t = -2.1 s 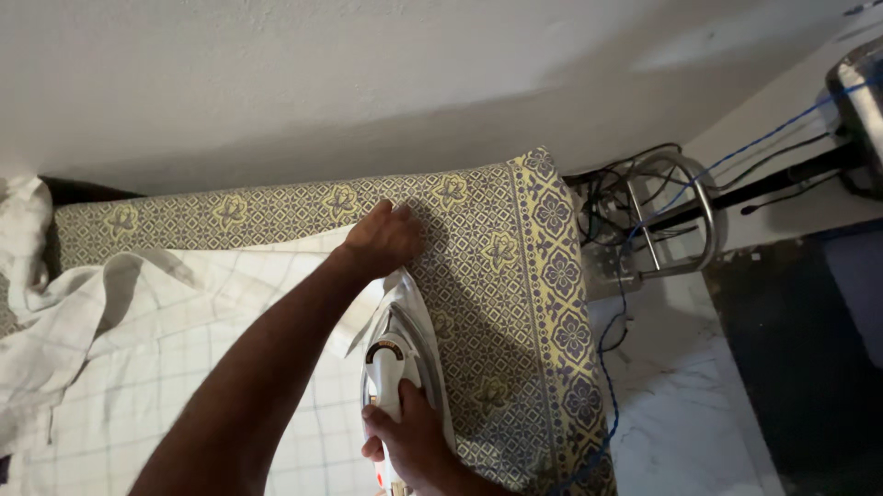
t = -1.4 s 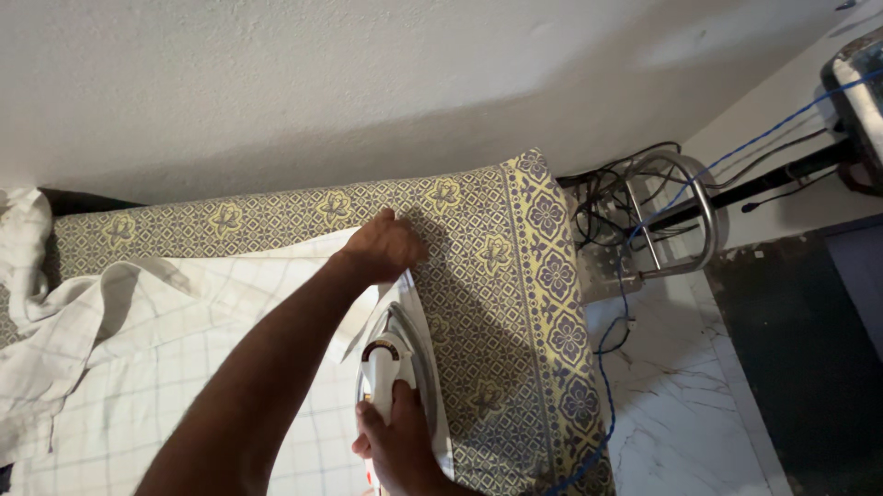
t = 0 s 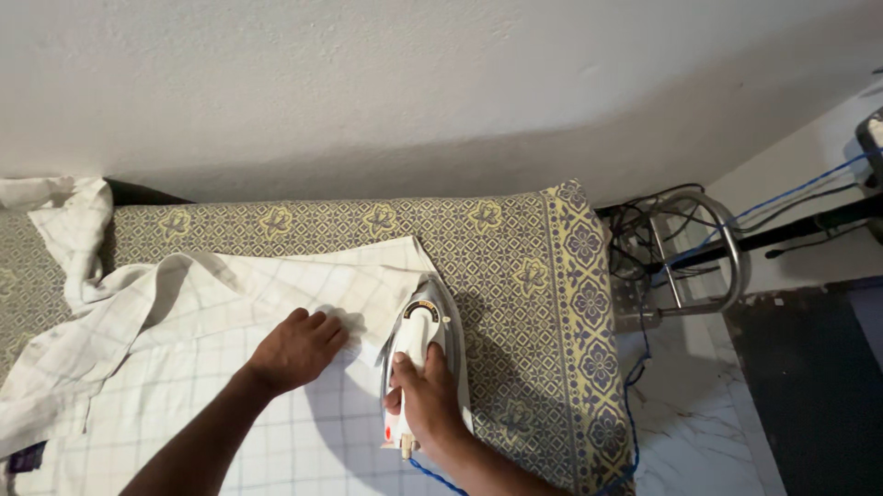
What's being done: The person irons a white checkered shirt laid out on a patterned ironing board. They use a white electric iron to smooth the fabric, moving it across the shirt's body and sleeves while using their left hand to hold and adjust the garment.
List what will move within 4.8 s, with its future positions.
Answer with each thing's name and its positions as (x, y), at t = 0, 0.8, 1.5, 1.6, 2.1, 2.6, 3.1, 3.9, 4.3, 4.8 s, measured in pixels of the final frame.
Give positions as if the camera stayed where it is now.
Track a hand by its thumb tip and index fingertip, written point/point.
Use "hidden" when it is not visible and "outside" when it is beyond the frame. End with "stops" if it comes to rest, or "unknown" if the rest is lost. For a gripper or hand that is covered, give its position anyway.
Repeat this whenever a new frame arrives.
white electric iron: (421, 358) (422, 355) (429, 351) (429, 350) (417, 327) (400, 314) (405, 323) (416, 425) (432, 429) (442, 413)
white checkered shirt: (221, 379) (239, 365) (245, 360) (246, 359) (237, 358) (233, 395) stops
left hand: (326, 350)/(333, 340) (407, 242)/(415, 204) (422, 227)/(421, 228) (420, 226)/(418, 228) (385, 195)/(398, 189) (291, 350)/(281, 332) (350, 428)/(321, 393) outside (357, 495)/(334, 451) (330, 466)/(328, 414)
right hand: (398, 356)/(403, 363) (397, 353)/(403, 356) (400, 349)/(409, 358) (398, 350)/(408, 357) (389, 323)/(397, 328) (375, 299)/(385, 307) (389, 298)/(394, 304) (396, 397)/(403, 398) (417, 412)/(430, 396) (443, 394)/(471, 380)

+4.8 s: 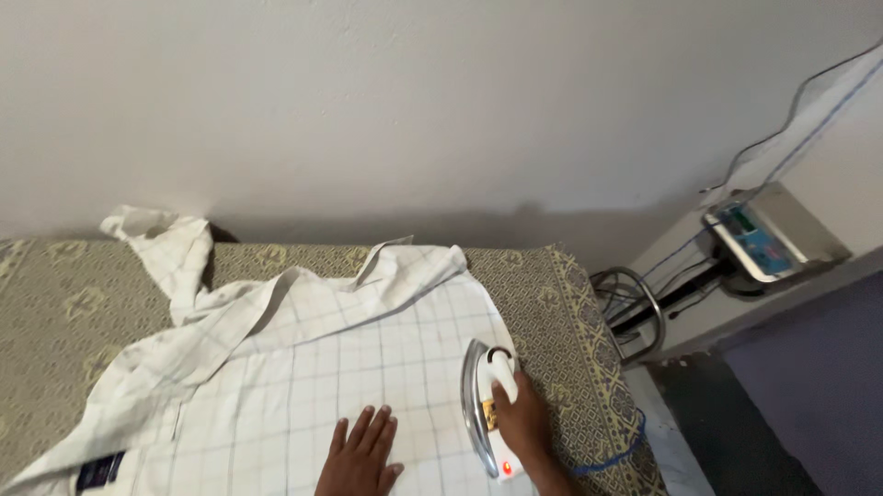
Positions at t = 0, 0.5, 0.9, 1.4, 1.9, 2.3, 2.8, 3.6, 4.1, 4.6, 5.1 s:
white electric iron: (491, 405) (461, 371) (461, 317) (445, 346) (420, 337) (417, 328) (414, 343) (398, 307) (383, 353) (365, 336) (436, 321)
left hand: (397, 462)/(387, 419) (353, 428)/(341, 389) (350, 432)/(338, 391) (346, 433)/(335, 393) (342, 432)/(325, 393) (339, 432)/(322, 392) (337, 434)/(321, 393) (326, 433)/(304, 394) stops
right hand: (494, 386)/(511, 377) (461, 352)/(477, 344) (456, 297)/(463, 303) (442, 328)/(447, 335) (416, 312)/(421, 320) (412, 306)/(418, 312) (404, 323)/(411, 330) (384, 290)/(402, 285) (379, 355)/(389, 342) (356, 333)/(370, 319) (423, 299)/(442, 303)

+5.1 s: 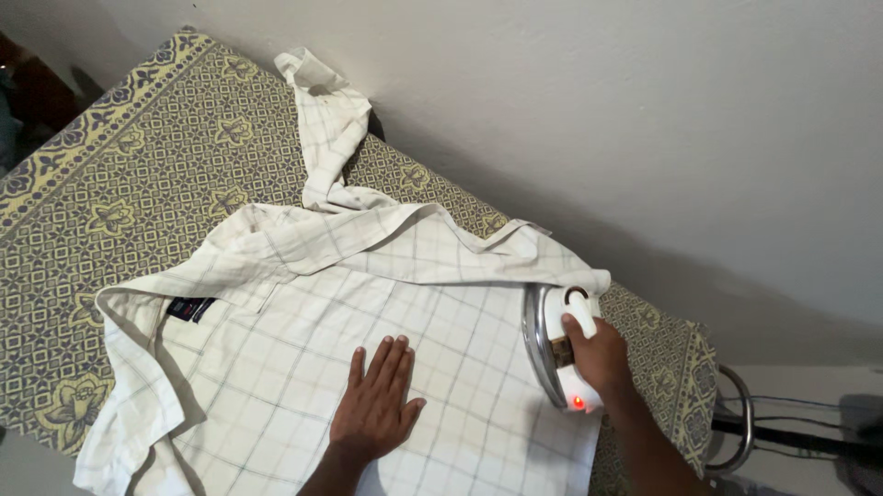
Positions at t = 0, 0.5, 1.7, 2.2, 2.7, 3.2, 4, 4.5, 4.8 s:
white electric iron: (563, 344) (571, 362) (572, 358) (571, 335) (545, 357) (534, 331) (475, 311) (455, 319) (447, 311)
white checkered shirt: (359, 354) (359, 354) (413, 318) (430, 319) (392, 324) (383, 331) stops
left hand: (421, 397)/(405, 348) (418, 392)/(403, 345) (575, 258)/(577, 258) (559, 271)/(566, 258) (445, 314)/(442, 271) (444, 288)/(443, 255) (397, 281)/(390, 260) (395, 241)/(393, 231) (386, 246)/(378, 241)
right hand: (565, 318)/(576, 328) (580, 342)/(580, 362) (569, 355)/(589, 353) (570, 314)/(576, 333) (542, 342)/(553, 340) (531, 309)/(543, 320) (471, 287)/(485, 301) (449, 295)/(464, 312) (442, 289)/(457, 305)

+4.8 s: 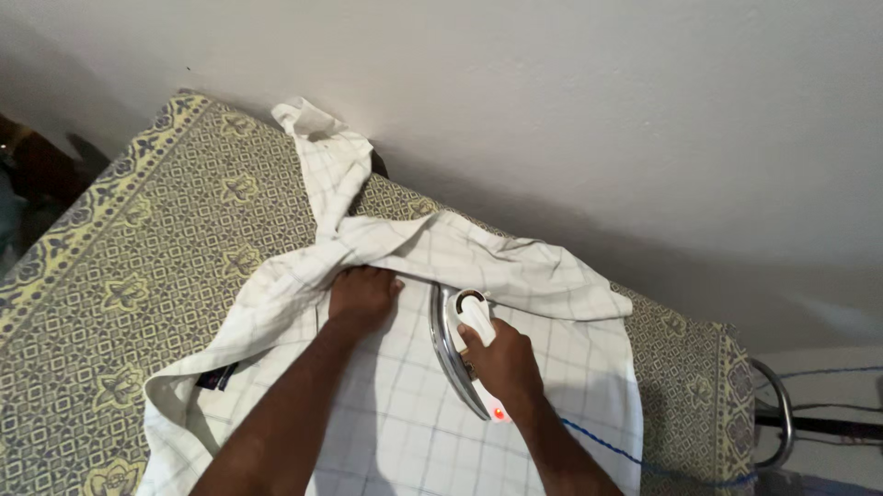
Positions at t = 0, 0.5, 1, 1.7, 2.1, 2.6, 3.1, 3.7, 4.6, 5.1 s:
white electric iron: (469, 347) (460, 319) (459, 327) (445, 351) (429, 348) (423, 332) (414, 299) (424, 319) (429, 318) (422, 335)
white checkered shirt: (400, 369) (407, 363) (412, 363) (400, 355) (404, 346) (400, 330) (407, 316) (411, 355) (406, 347) (414, 354)
left hand: (401, 284)/(392, 279) (397, 306)/(388, 282) (398, 318)/(377, 286) (354, 318)/(349, 284) (361, 265)/(356, 268) (348, 302)/(344, 276) (339, 273)/(347, 261) (335, 302)/(326, 270) (346, 314)/(333, 280) (332, 265)/(323, 254)
right hand: (462, 327)/(478, 339) (449, 294)/(464, 308) (445, 299)/(464, 307) (437, 341)/(451, 338) (425, 344)/(442, 332) (399, 326)/(433, 315) (391, 292)/(429, 291) (398, 312)/(434, 305) (401, 299)/(441, 284) (393, 324)/(425, 312)

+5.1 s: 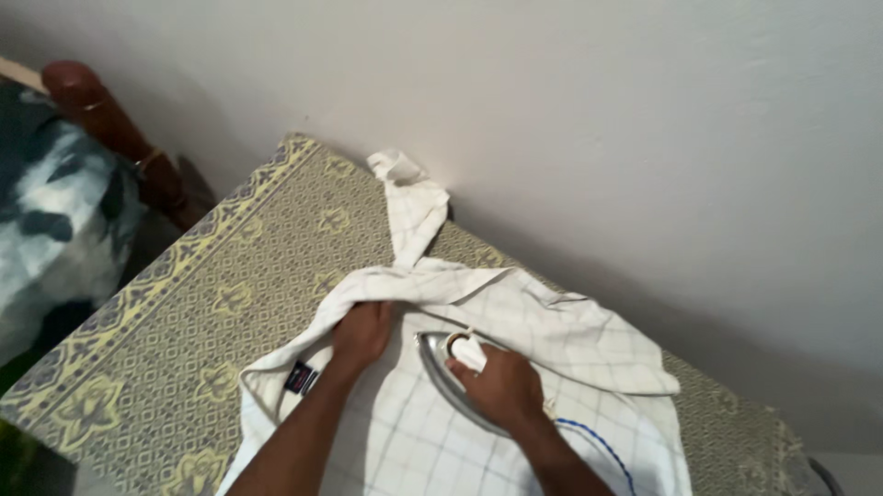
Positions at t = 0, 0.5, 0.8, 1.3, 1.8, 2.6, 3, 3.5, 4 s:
white electric iron: (472, 378) (462, 347) (455, 360) (451, 364) (432, 350) (385, 437) (432, 439) (500, 414) (394, 402)
white checkered shirt: (455, 397) (453, 404) (449, 403) (452, 402) (461, 408) (453, 419) stops
left hand: (389, 300)/(380, 290) (378, 349)/(378, 319) (384, 326)/(381, 297) (377, 315)/(375, 310) (357, 361)/(345, 328) (311, 338)/(321, 331) (335, 417)/(321, 376) (326, 409)/(301, 368) (298, 396)/(284, 357)
right hand: (447, 363)/(476, 355) (438, 324)/(468, 334) (435, 340)/(468, 352) (431, 348)/(461, 353) (409, 320)/(437, 335) (356, 437)/(393, 418) (409, 422)/(441, 425) (487, 386)/(509, 404) (377, 380)/(403, 393)

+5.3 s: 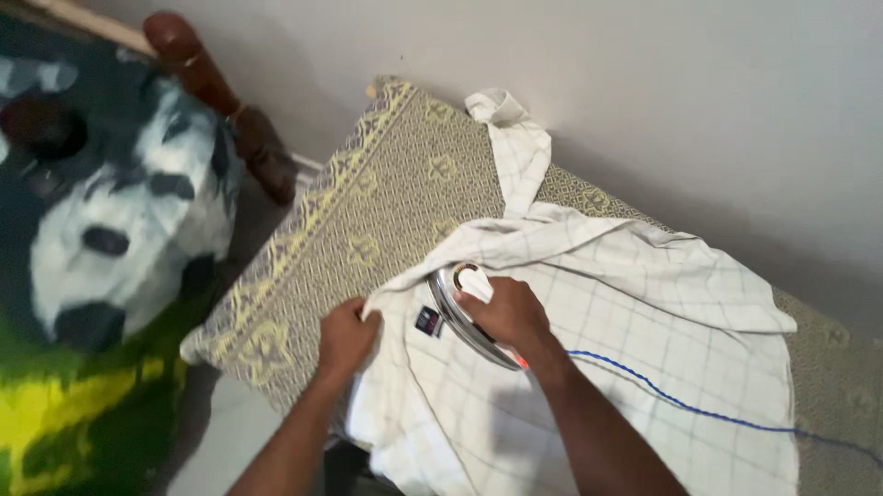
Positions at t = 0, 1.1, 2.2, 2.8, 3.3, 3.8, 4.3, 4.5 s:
white electric iron: (477, 314) (480, 308) (488, 290) (498, 294) (488, 286) (460, 301) (461, 311) (472, 319)
left hand: (378, 314)/(372, 310) (432, 279)/(420, 280) (406, 251)/(399, 273) (404, 239)/(400, 253) (399, 244)/(395, 259) (398, 249)/(393, 267) (390, 331)/(372, 301) (381, 328)/(369, 301)
right hand: (458, 294)/(476, 296) (469, 271)/(488, 291) (475, 252)/(492, 275) (489, 254)/(511, 275) (477, 247)/(496, 269) (443, 277)/(462, 292) (440, 299)/(460, 297) (451, 314)/(464, 303)

